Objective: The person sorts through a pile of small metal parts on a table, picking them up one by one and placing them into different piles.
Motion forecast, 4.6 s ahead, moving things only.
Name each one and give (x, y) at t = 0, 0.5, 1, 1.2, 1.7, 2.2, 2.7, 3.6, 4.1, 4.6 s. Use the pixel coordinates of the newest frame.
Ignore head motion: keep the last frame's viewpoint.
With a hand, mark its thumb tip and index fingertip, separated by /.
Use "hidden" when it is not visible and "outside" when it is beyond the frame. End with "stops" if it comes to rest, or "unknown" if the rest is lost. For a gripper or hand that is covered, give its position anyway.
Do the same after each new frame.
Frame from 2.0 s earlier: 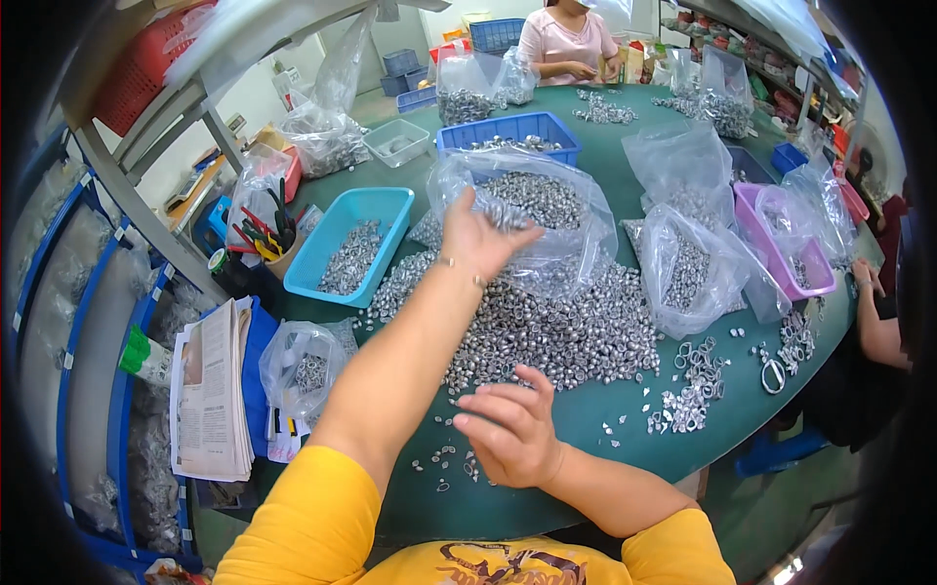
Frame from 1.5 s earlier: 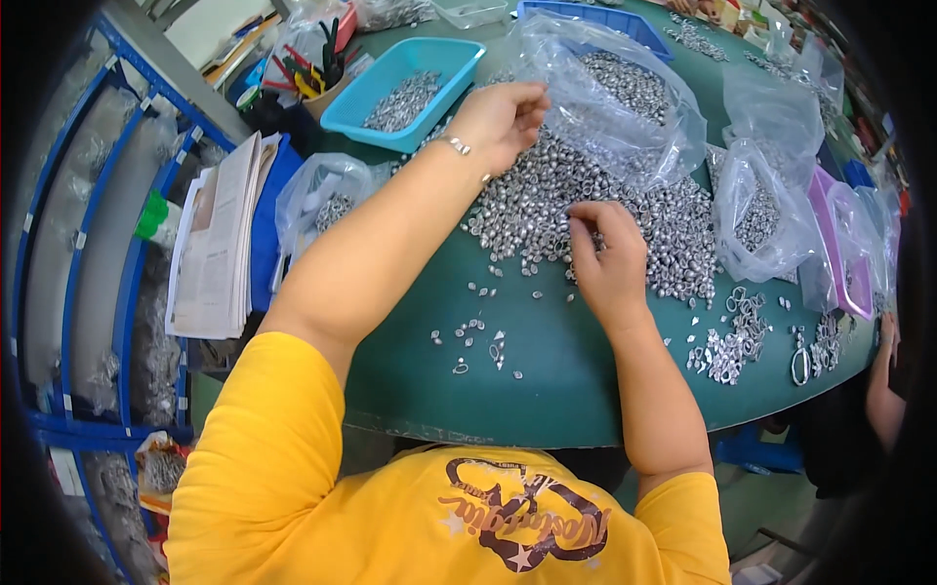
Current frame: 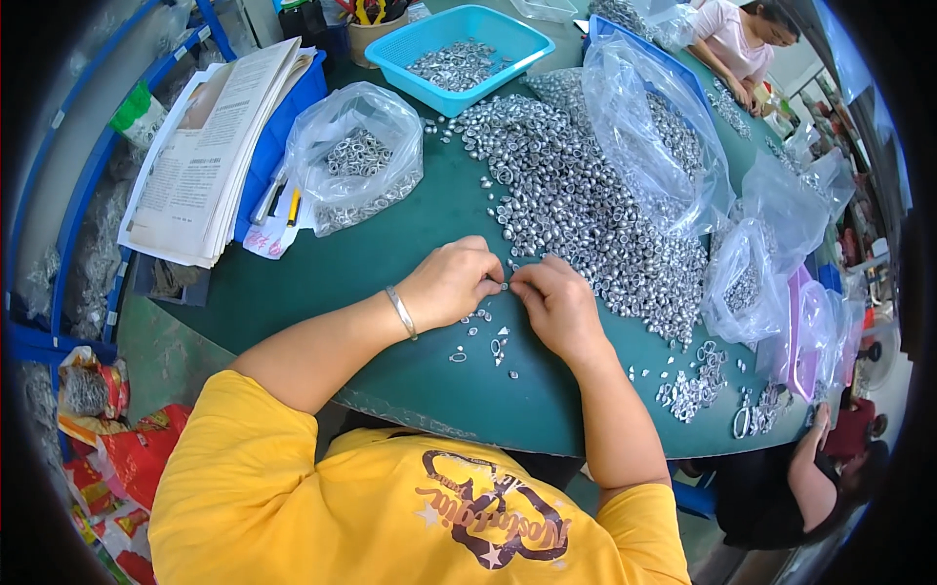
left hand: (495, 282)/(498, 274) (488, 259)/(490, 253) (502, 230)/(502, 236) (505, 238)/(504, 234) (503, 228)/(503, 230) (517, 254)/(515, 247) (516, 256)/(524, 247) (503, 275)/(511, 264) (514, 273)/(514, 265) (527, 292)/(528, 286)
right hand: (520, 283)/(522, 275) (552, 261)/(544, 264) (574, 257)/(570, 261) (548, 278)/(550, 270) (552, 278)/(557, 274) (550, 265)/(549, 257) (589, 259)/(583, 260) (553, 269)/(552, 261) (553, 308)/(559, 301) (577, 287)/(577, 281)

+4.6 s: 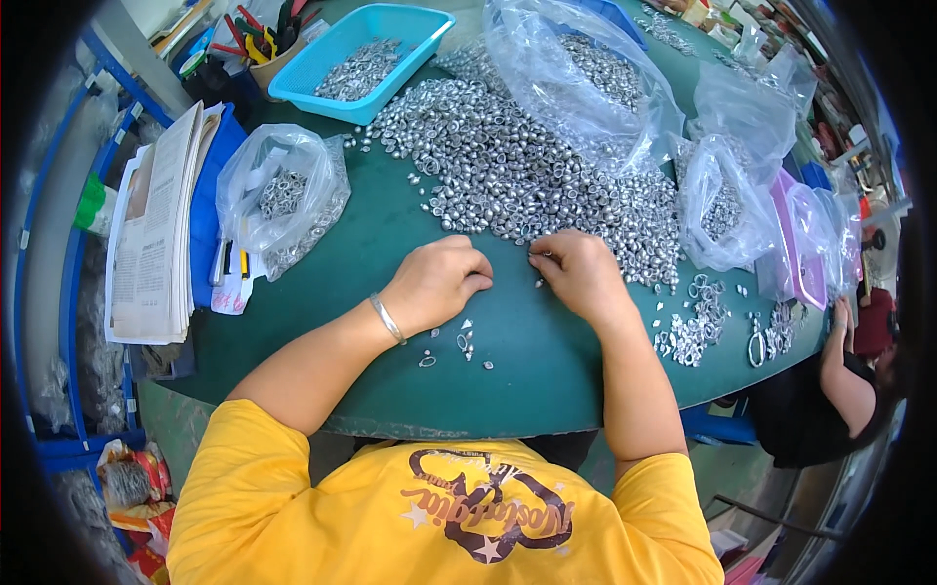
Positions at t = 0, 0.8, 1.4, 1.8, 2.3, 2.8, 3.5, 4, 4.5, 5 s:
handful of small silver metal parts: hidden hidden hidden hidden hidden (500, 248) (519, 254) (537, 247) hidden hidden
left hand: (485, 276)/(484, 269) (516, 250)/(518, 242) (509, 248)/(510, 243) (531, 246)/(534, 242) (545, 251)/(545, 248) (521, 228)/(523, 233) (550, 241)/(547, 244) (558, 255)/(557, 258) (560, 257)/(561, 253) (551, 258)/(552, 256)
right hand: (538, 256)/(538, 249) (575, 239)/(568, 242) (559, 253)/(558, 249) (590, 239)/(584, 238) (600, 229)/(593, 227) (580, 270)/(576, 265) (595, 267)/(592, 258) (621, 243)/(612, 249) (598, 256)/(591, 261) (587, 252)/(582, 252)

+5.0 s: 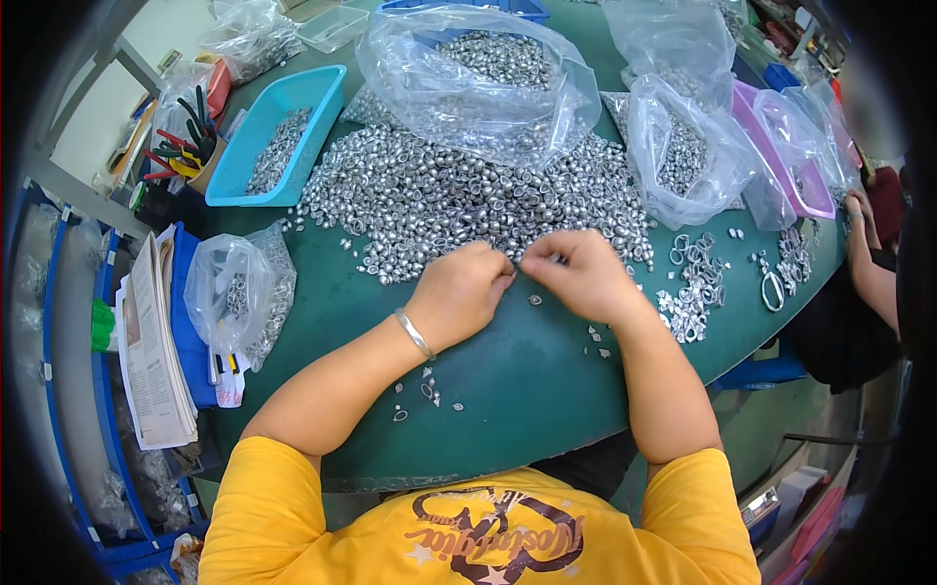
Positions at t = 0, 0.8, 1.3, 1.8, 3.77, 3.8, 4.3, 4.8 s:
left hand: (503, 277)/(503, 274) (502, 277)/(501, 265) (469, 295)/(470, 285) (371, 315)/(388, 309) (394, 373)/(393, 356) (391, 366)/(391, 352) (397, 367)/(394, 358) (382, 354)/(379, 343)
right hand: (537, 260)/(534, 260) (544, 251)/(536, 256) (517, 263)/(521, 265) (531, 264)/(527, 264) (459, 374)/(445, 370) (459, 372)/(447, 368) (428, 358)/(421, 351) (444, 330)/(443, 324)

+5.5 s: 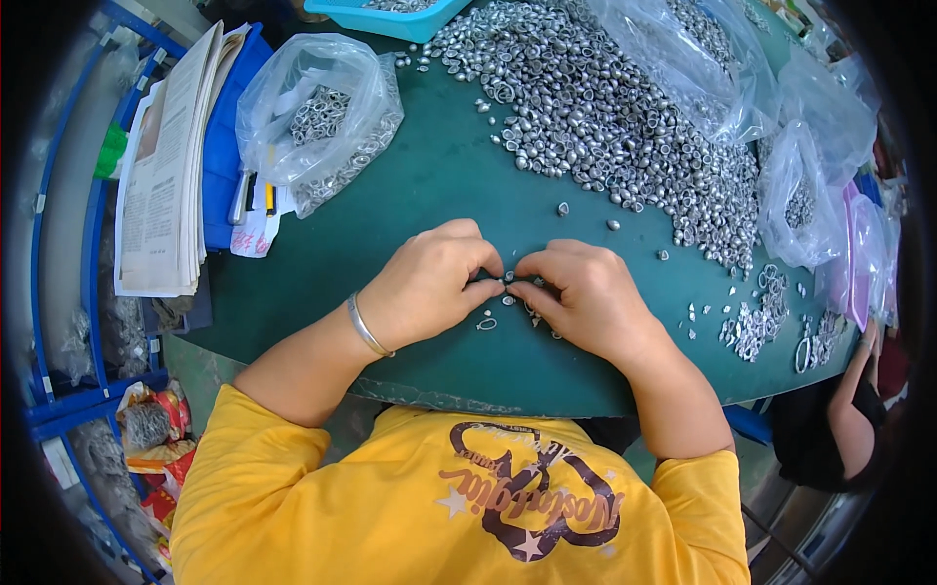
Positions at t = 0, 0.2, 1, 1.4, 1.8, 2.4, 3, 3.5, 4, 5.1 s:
handful of small silver metal parts: hidden hidden (455, 245) (469, 276) hidden hidden hidden hidden hidden hidden
handful of small silver metal parts: hidden hidden (592, 261) hidden hidden hidden hidden hidden (630, 320) (797, 213)
left hand: (491, 284)/(492, 272) (490, 282)/(491, 268) (492, 268)/(486, 257) (503, 293)/(499, 282) (509, 310)/(511, 301) (505, 371)/(512, 369) (503, 406)/(505, 399) (507, 272)/(501, 269) (574, 287)/(567, 280) (365, 274)/(375, 262)
right hand: (524, 287)/(529, 278) (523, 291)/(529, 287) (557, 274)/(555, 272) (549, 314)/(557, 304) (586, 303)/(581, 293) (612, 314)/(615, 310) (561, 335)/(571, 330) (567, 291)/(573, 287) (637, 293)/(618, 278) (806, 204)/(802, 187)

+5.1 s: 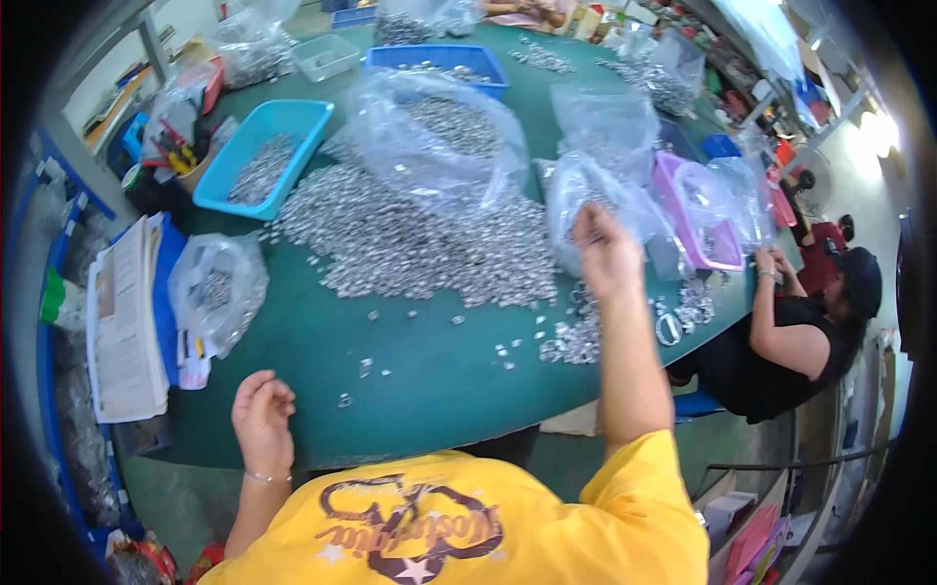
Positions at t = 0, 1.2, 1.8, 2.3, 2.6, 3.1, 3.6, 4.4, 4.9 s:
batch of small silver metal parts: hidden (369, 289) (359, 358) (393, 363) (421, 347) (388, 344) stops
few small silver metal parts: hidden hidden hidden hidden hidden hidden (434, 384) (415, 377) (395, 390)
small silver metal part: hidden hidden hidden hidden hidden hidden hidden (436, 366) (417, 373)
left hand: (271, 380)/(275, 372) (407, 317)/(389, 263) (383, 386)/(369, 324) (415, 413)/(388, 353) (435, 382)/(427, 330) (405, 375)/(404, 359) (432, 389)/(432, 375) (412, 383)/(409, 372) (395, 378)/(408, 375)
right hand: (600, 222)/(594, 211) (399, 303)/(399, 264) (383, 381)/(386, 331) (423, 387)/(412, 354) (485, 315)/(480, 308) (459, 343)/(464, 331) (462, 374)/(466, 366) (446, 359)/(433, 353) (424, 367)/(419, 361)

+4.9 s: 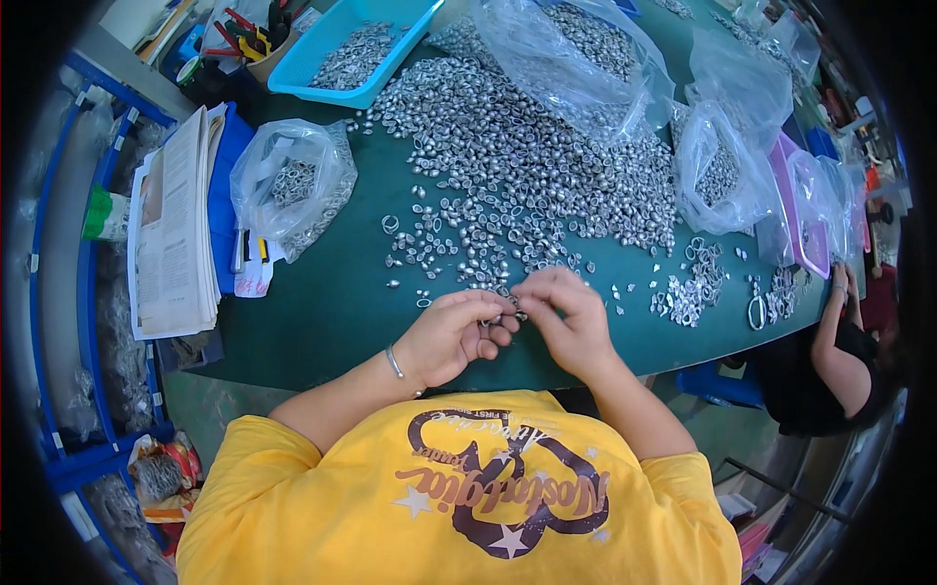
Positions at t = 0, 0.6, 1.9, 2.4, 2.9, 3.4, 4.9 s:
few small silver metal parts: (490, 319) hidden (486, 288) (476, 277) (465, 265) (409, 244) (424, 239)
small silver metal part: (518, 303) (554, 237) hidden hidden (591, 259) hidden hidden
left hand: (492, 305)/(508, 304) (506, 240)/(504, 235) (473, 277)/(485, 277) (517, 255)/(517, 248) (454, 259)/(457, 265) (448, 238)/(445, 234) (452, 239)/(457, 233)
right hand: (527, 296)/(523, 289) (556, 244)/(552, 237) (580, 266)/(573, 265) (539, 256)/(537, 251) (595, 251)/(591, 257) (521, 256)/(520, 250) (504, 231)/(500, 228)

